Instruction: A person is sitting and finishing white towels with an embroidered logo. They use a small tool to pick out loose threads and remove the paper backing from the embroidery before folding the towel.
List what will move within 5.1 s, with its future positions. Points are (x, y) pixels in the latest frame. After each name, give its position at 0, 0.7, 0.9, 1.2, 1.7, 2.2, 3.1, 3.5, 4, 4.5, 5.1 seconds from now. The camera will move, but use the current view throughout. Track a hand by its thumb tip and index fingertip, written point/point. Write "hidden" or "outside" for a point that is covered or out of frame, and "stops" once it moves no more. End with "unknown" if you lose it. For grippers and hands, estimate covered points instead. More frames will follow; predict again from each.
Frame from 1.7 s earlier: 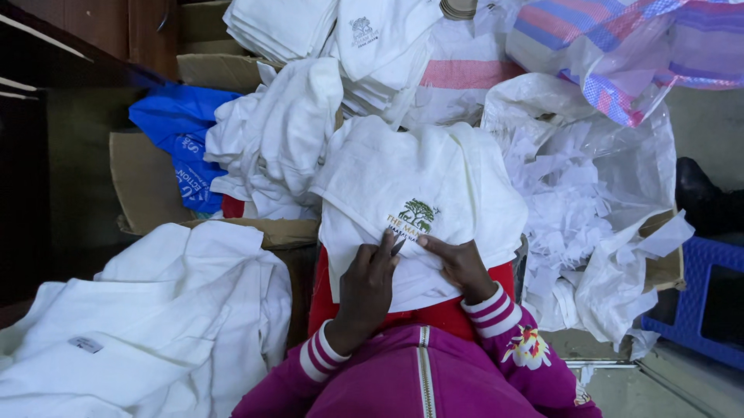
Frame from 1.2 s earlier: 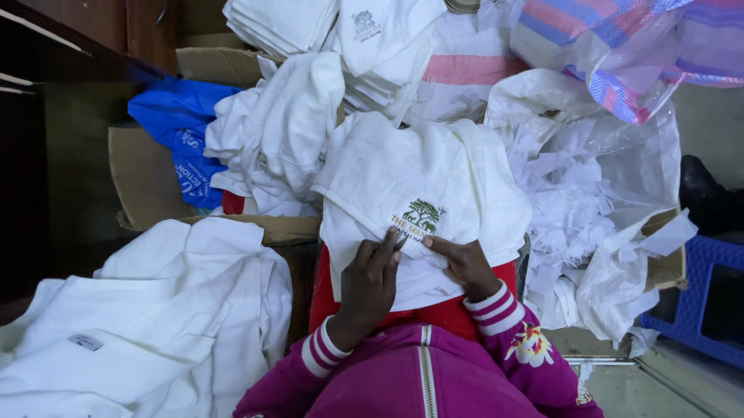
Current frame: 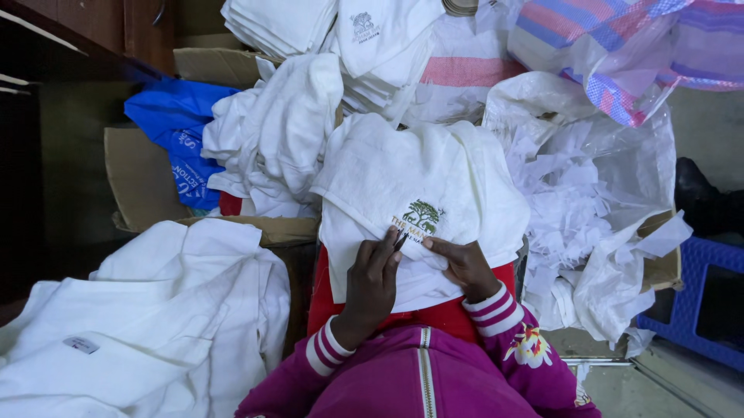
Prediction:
small thread snips: (398, 243) (395, 240) (397, 239) (395, 239) (401, 250) (402, 251) (403, 249) (401, 249) (400, 244) (415, 254) (400, 260)
left hand: (397, 263)/(395, 236) (395, 260)/(393, 235) (397, 258)/(397, 234) (397, 257)/(397, 234) (401, 268)/(401, 243) (401, 267)/(401, 245) (402, 268)/(401, 244) (400, 268)/(399, 244) (399, 263)/(399, 240) (420, 270)/(417, 246) (421, 276)/(420, 266)
right hand: (432, 258)/(436, 233) (431, 253)/(431, 231) (430, 252)/(430, 229) (434, 256)/(436, 233) (434, 260)/(435, 238) (428, 264)/(431, 244) (429, 260)/(433, 236) (429, 256)/(434, 232) (429, 254)/(434, 229) (442, 223)/(440, 201) (430, 247)/(435, 229)

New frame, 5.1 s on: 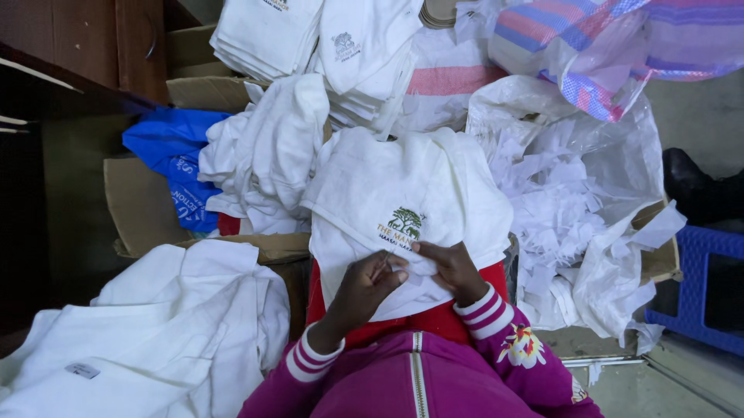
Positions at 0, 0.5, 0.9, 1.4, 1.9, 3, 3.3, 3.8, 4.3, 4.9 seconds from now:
small thread snips: (387, 267) (395, 216) (420, 226) (407, 222) (283, 184) (274, 213) (272, 221) (321, 192) (366, 206) (343, 181)
white towel with embroidered tree logo: (408, 197) (414, 195) (413, 195) (407, 195) (406, 201) (473, 214) stops
white towel with embroidered tree logo: (279, 142) (279, 142) (279, 142) (279, 142) (254, 142) (325, 208) (340, 194) (342, 173) (395, 177) (414, 184)
left hand: (408, 282)/(408, 272) (406, 220)/(407, 195) (419, 245)/(421, 213) (410, 237)/(414, 215) (294, 181)/(299, 171) (407, 252)/(422, 235) (280, 219)/(284, 208) (333, 187)/(335, 196) (372, 220)/(382, 185) (352, 191)/(351, 191)
right hand: (420, 253)/(425, 235) (446, 224)/(447, 205) (442, 225)/(441, 203) (432, 234)/(437, 203) (430, 265)/(450, 304) (416, 236)/(411, 215) (395, 209)/(391, 195) (363, 278)/(386, 213) (416, 244)/(429, 192) (478, 202)/(475, 160)

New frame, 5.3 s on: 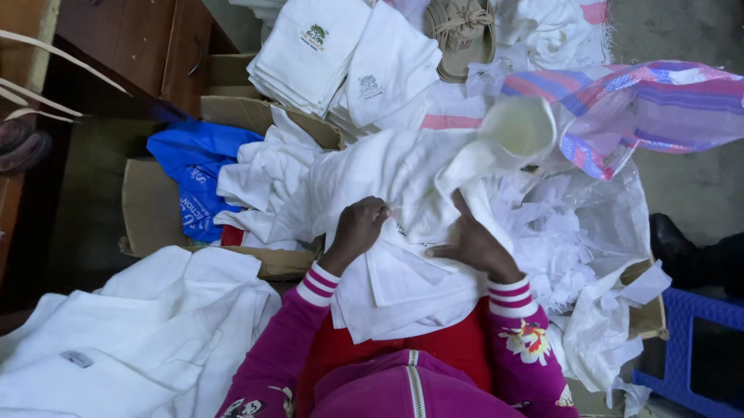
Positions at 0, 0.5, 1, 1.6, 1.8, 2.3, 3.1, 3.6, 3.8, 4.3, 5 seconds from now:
small thread snips: (385, 210) (325, 180) (323, 175) (330, 176) (334, 183) (402, 236) (281, 213) (294, 244) (286, 207) (425, 307) (431, 337)
white towel with embroidered tree logo: (479, 247) (479, 247) (479, 247) (469, 273) (444, 299) (435, 307) (428, 275) (428, 275) (428, 275) hidden hidden
white towel with embroidered tree logo: (418, 180) (424, 184) (420, 186) (437, 204) (452, 221) (457, 237) (433, 170) (407, 187) (399, 183) (416, 239) (422, 249)
left hand: (389, 219)/(386, 220) (337, 177)/(344, 189) (343, 174)/(344, 186) (349, 171)/(352, 192) (356, 180)/(351, 210) (406, 237)/(410, 237) (316, 219)/(311, 193) (345, 242)/(339, 216) (351, 196)/(347, 181) (432, 311)/(450, 304) (408, 341)/(424, 332)
right hand: (425, 263)/(456, 195) (460, 262)/(459, 235) (426, 275)/(430, 252) (438, 294)/(435, 306) (425, 372)/(432, 381) (440, 338)/(459, 360) (526, 175)/(505, 179) (423, 273)/(429, 210) (409, 243)/(422, 244) (415, 353)/(390, 318) (446, 299)/(481, 336)

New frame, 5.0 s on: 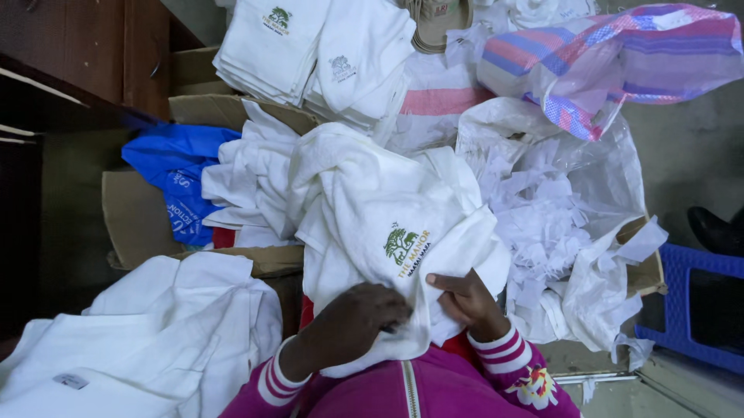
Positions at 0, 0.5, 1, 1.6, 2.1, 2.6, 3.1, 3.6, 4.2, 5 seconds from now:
small thread snips: (417, 322) (424, 342) (392, 259) (269, 254) (381, 253) (397, 248) (405, 250) (389, 243) stops
left hand: (392, 329)/(409, 318) (431, 354)/(459, 353) (395, 264)/(402, 237) (293, 243)/(301, 232) (387, 263)/(386, 232) (404, 263)/(399, 239) (413, 263)/(407, 248) (396, 252)/(390, 241) (399, 257)/(395, 243) (401, 257)/(404, 240)
right hand: (430, 282)/(468, 315) (460, 292)/(459, 278) (450, 263)/(449, 233) (343, 262)/(332, 272) (433, 256)/(406, 242) (436, 278)/(407, 260) (433, 275)/(403, 256) (437, 266)/(394, 242) (436, 277)/(396, 249) (430, 288)/(403, 254)

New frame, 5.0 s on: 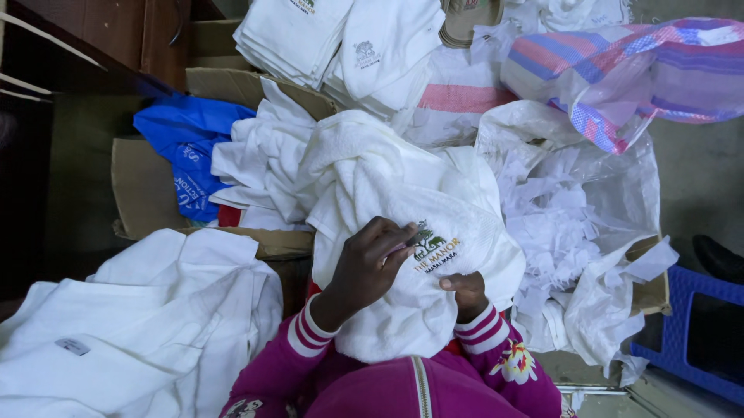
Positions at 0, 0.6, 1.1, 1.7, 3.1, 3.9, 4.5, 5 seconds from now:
small thread snips: (406, 242) (409, 236) (407, 233) (405, 227) (401, 253) (393, 247) (394, 245) (388, 246)
left hand: (416, 253)/(421, 236) (413, 247)/(420, 236) (411, 243)/(415, 235) (408, 237)/(412, 223) (404, 268)/(406, 257) (394, 262)/(397, 253) (397, 260)/(397, 253) (391, 261)/(390, 249)
right hand: (442, 287)/(416, 251) (440, 285)/(419, 243) (445, 281)/(421, 243) (447, 274)/(417, 241) (452, 266)/(430, 229) (453, 265)/(421, 233) stops

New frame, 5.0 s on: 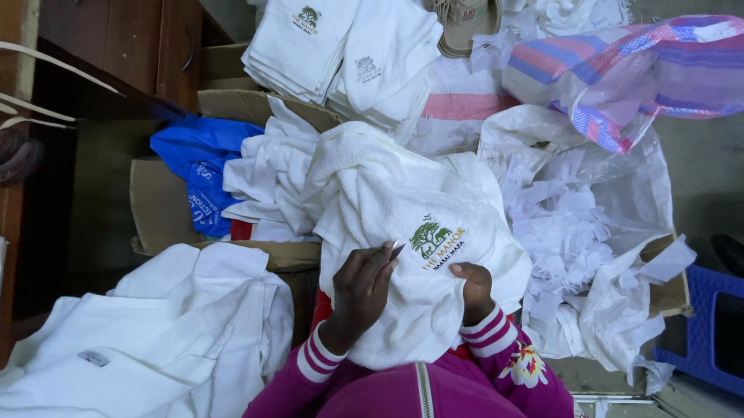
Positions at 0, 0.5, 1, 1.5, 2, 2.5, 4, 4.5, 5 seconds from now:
small thread snips: (393, 252) (368, 251) (399, 253) (406, 258) (419, 244) (421, 243) (422, 256) stops
left hand: (396, 266)/(395, 255) (377, 259)/(372, 248) (403, 266)/(404, 257) (410, 272)/(410, 258) (417, 256)/(428, 241) (418, 255)/(427, 240) (423, 268)/(429, 252) stops
right hand: (461, 266)/(426, 242) (456, 271)/(423, 242) (456, 273)/(423, 249) (459, 276)/(436, 255) (458, 276)/(438, 256) (456, 273)/(436, 255) (468, 261)/(451, 253) (470, 260)/(454, 251) (451, 270)/(447, 255)

